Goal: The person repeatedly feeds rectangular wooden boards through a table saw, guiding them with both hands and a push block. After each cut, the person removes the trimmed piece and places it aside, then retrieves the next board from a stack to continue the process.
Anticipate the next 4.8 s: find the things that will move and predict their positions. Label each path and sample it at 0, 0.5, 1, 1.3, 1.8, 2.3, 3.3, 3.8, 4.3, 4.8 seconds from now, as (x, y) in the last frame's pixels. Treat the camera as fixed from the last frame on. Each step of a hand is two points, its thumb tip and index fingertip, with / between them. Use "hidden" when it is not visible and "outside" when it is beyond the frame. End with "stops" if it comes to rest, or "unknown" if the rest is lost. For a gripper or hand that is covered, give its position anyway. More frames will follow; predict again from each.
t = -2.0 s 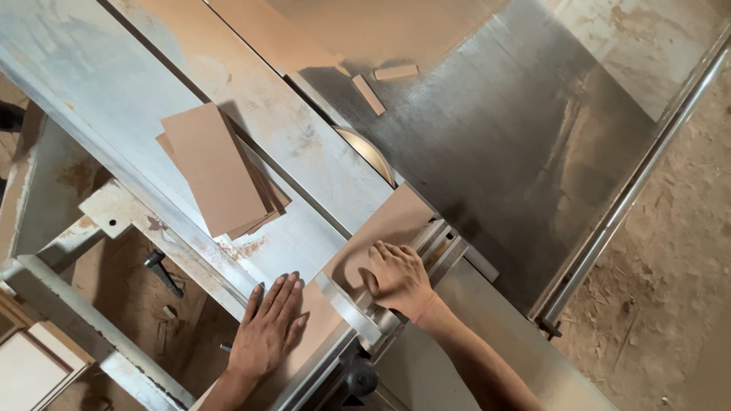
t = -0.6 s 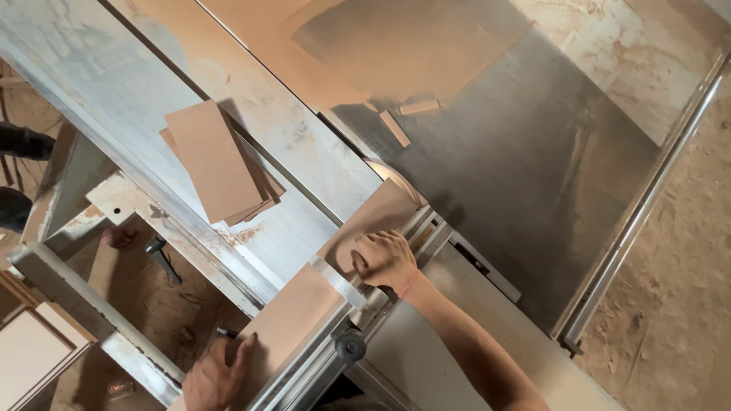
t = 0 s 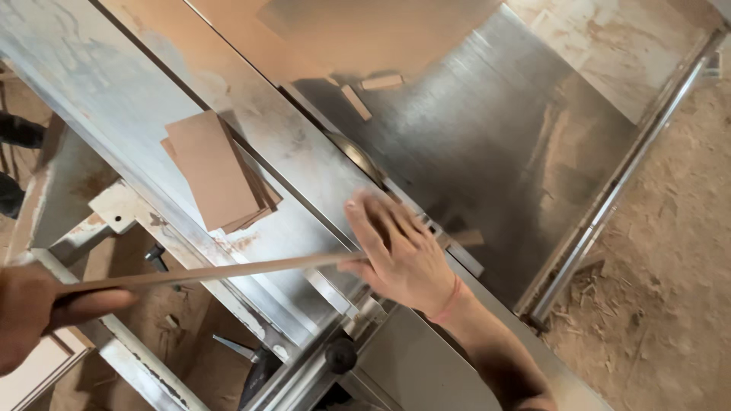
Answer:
long MDF strip: (194, 274) (446, 142) (469, 112) (459, 121) (450, 119) (449, 124) (512, 101) (479, 99) (501, 98) (500, 97)
short MDF rectangle: hidden hidden hidden hidden hidden hidden (363, 226) (321, 183) (202, 165) (202, 165)
sliding saw carriage with aluminium fence: (363, 311) (363, 311) (363, 311) (363, 311) (373, 273) (376, 283) (374, 285) (363, 294) stops
left hand: (109, 281)/(94, 253) (397, 297)/(385, 251) (374, 224)/(376, 213) (347, 232)/(352, 214) (332, 242)/(338, 222) (333, 247)/(336, 233) (331, 240)/(333, 227) (288, 216)/(283, 199) (202, 191)/(183, 180) (345, 188)/(346, 182)
right hand: (355, 251)/(356, 209) (440, 268)/(448, 241) (480, 167)/(479, 168) (472, 111)/(490, 97) (449, 143)/(469, 113) (447, 143)/(467, 109) (490, 146)/(500, 143) (494, 140)/(504, 150) (477, 140)/(499, 145) (488, 160)/(481, 161)

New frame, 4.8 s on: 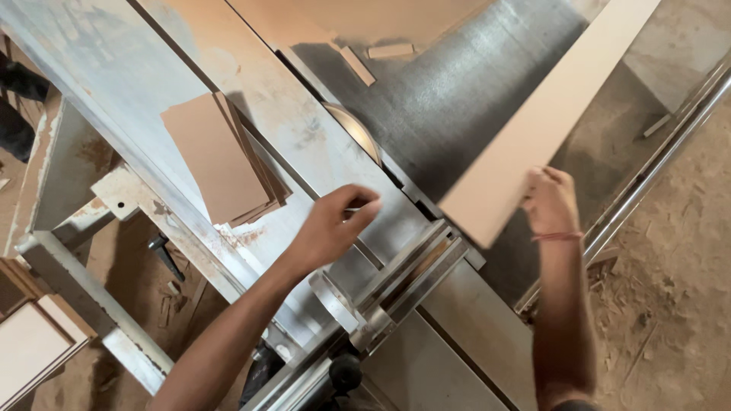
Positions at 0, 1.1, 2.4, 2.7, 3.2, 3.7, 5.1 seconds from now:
long MDF strip: (554, 108) (484, 138) (557, 113) (566, 111) (499, 131) (439, 164) (493, 116)
short MDF rectangle: hidden hidden (386, 239) (266, 159) (209, 159) stops
left hand: (374, 206)/(374, 197) (352, 255)/(352, 242) (366, 243)/(357, 233) (255, 192)/(241, 175) (323, 201)/(325, 189) (342, 244)/(352, 221) (336, 256)/(346, 237)
right hand: (529, 177)/(521, 177) (480, 155)/(499, 122) (514, 153)/(552, 148) (555, 152)/(559, 154) (505, 169)/(500, 177) (511, 134)/(516, 133) (481, 147)/(502, 114)

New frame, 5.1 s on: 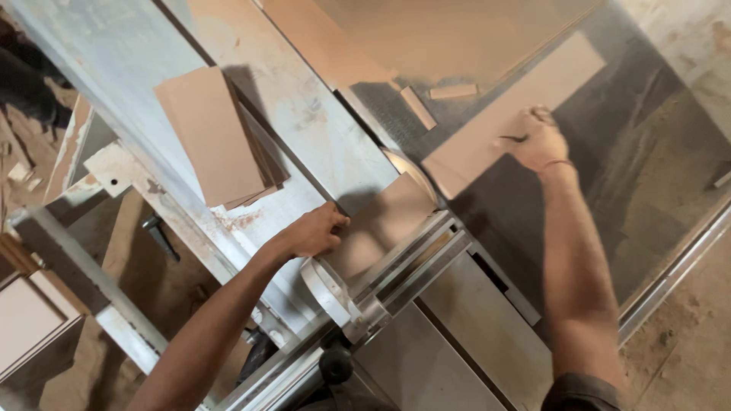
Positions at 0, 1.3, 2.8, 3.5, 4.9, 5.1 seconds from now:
long MDF strip: (514, 114) (493, 174) (420, 190) (449, 154) (509, 181) (507, 179)
short MDF rectangle: (377, 226) (205, 131) (205, 131) (205, 131) hidden hidden
short MDF rectangle: hidden hidden hidden (372, 227) (202, 130) (198, 125)
sliding saw carriage with aluminium fence: (377, 297) (354, 298) (370, 299) (371, 297) (354, 309) (354, 309)
left hand: (332, 242)/(346, 224) (291, 169)/(295, 165) (337, 241)/(342, 227) (335, 243)/(340, 229) (175, 151)/(155, 132) (180, 161)/(166, 146)
right hand: (497, 146)/(524, 114) (521, 180)/(517, 181) (483, 165)/(491, 128) (478, 159)/(487, 124) (536, 132)/(546, 139) (549, 151)/(555, 139)

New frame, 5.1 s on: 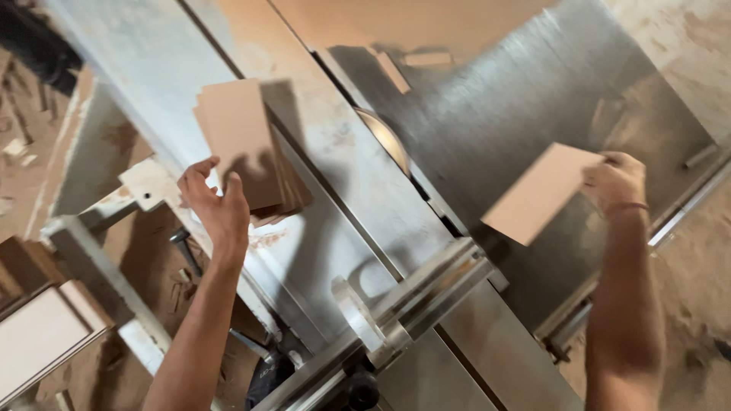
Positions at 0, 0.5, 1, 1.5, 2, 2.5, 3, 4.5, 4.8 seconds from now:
long MDF strip: (543, 192) (438, 216) (413, 237) (410, 234) (407, 237) (406, 246) (276, 132) (255, 139) (255, 139)
long MDF strip: hidden hidden hidden hidden hidden hidden hidden (203, 339) (307, 320)
sliding saw carriage with aluminium fence: (394, 320) (394, 320) (406, 305) (411, 296) (411, 301) (405, 309) (399, 323) (387, 318) (387, 318)
curved metal flip stop: (359, 314) (359, 314) (359, 314) (359, 314) (359, 314) (359, 314) (359, 314) (378, 333) (371, 325)
left hand: (240, 178)/(227, 163) (384, 231)/(385, 214) (387, 253)/(384, 228) (385, 249)/(385, 226) (385, 249)/(380, 236) (397, 254)/(393, 243) (272, 156)/(256, 134) (293, 300)/(289, 255) (315, 324)/(313, 283)
right hand: (587, 166)/(591, 155) (509, 193)/(509, 183) (529, 284)/(528, 282) (406, 322)/(410, 298) (406, 328)/(406, 313) (399, 332)/(397, 317) (406, 329)/(406, 319) (387, 388)/(399, 342) (381, 387)/(386, 329)

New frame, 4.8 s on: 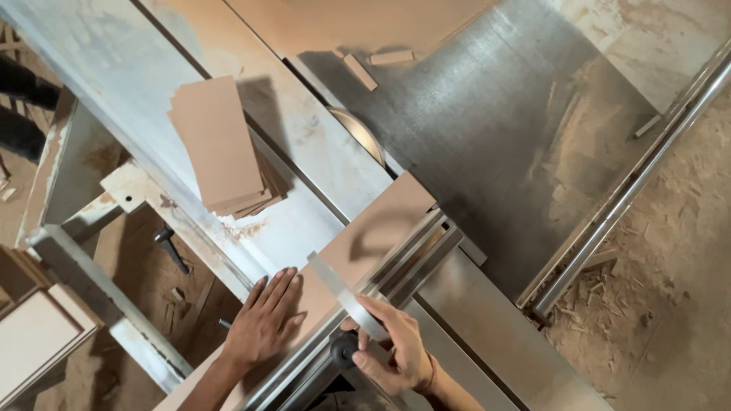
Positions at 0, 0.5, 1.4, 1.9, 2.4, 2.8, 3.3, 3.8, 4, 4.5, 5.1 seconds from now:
long MDF strip: (291, 314) (315, 287) (280, 284) (261, 236) (514, 169) (491, 131) (477, 131) (480, 128) (485, 128) (532, 90) (556, 109)
short MDF rectangle: hidden hidden hidden hidden hidden hidden hidden hidden hidden (384, 230) (376, 200)
sliding saw carriage with aluminium fence: (371, 297) (390, 288) (392, 296) (390, 298) (390, 298) (390, 298) (399, 293) (402, 292) (403, 293) (393, 295) (386, 292)
left hand: (300, 317)/(294, 277) (306, 321)/(297, 281) (212, 340)/(204, 336) (220, 121)/(184, 81) (420, 291)/(410, 254) (381, 219)/(379, 208) (362, 238)/(366, 220) (359, 248)/(365, 221) (359, 251)/(366, 222) (357, 245)/(362, 227) (338, 218)/(333, 197)
right hand: (361, 351)/(361, 297) (368, 247)/(378, 236) (375, 240)/(372, 226) (387, 312)/(385, 287) (477, 239)/(481, 234) (543, 149)/(543, 148) (491, 128)/(513, 103) (488, 141)/(512, 109) (487, 140)/(512, 107) (502, 132)/(526, 104) (541, 163)/(557, 165)

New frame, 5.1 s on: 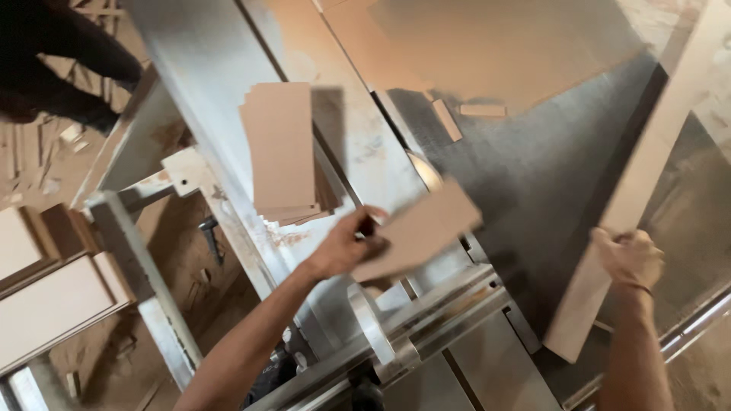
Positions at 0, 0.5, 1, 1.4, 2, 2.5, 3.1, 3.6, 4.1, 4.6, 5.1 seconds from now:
long MDF strip: (637, 183) (623, 192) (536, 173) (539, 182) (534, 185) (580, 152) (613, 201) (616, 210) (510, 203) (502, 213) (499, 207)
short MDF rectangle: (417, 231) (280, 124) (274, 135) (274, 135) (274, 135) (274, 135) (274, 135) hidden hidden hidden hidden
short MDF rectangle: hidden hidden hidden hidden hidden (416, 259) (414, 263) (275, 132) stops
left hand: (376, 243)/(376, 219) (311, 161)/(305, 152) (395, 255)/(397, 240) (382, 263)/(387, 250) (374, 270)/(382, 255) (379, 269)/(381, 260) (391, 265)/(391, 245) (260, 153)/(243, 131) (394, 250)/(398, 221) (376, 267)/(379, 254) (373, 272)/(372, 258)
right hand: (605, 236)/(622, 242) (633, 249)/(625, 268) (608, 190)/(604, 204) (549, 188)/(573, 167) (538, 198)/(565, 172) (545, 193)/(570, 170) (564, 225)/(607, 234) (628, 247)/(621, 258) (565, 222)/(568, 219) (537, 204)/(566, 180) (528, 201)/(558, 173)

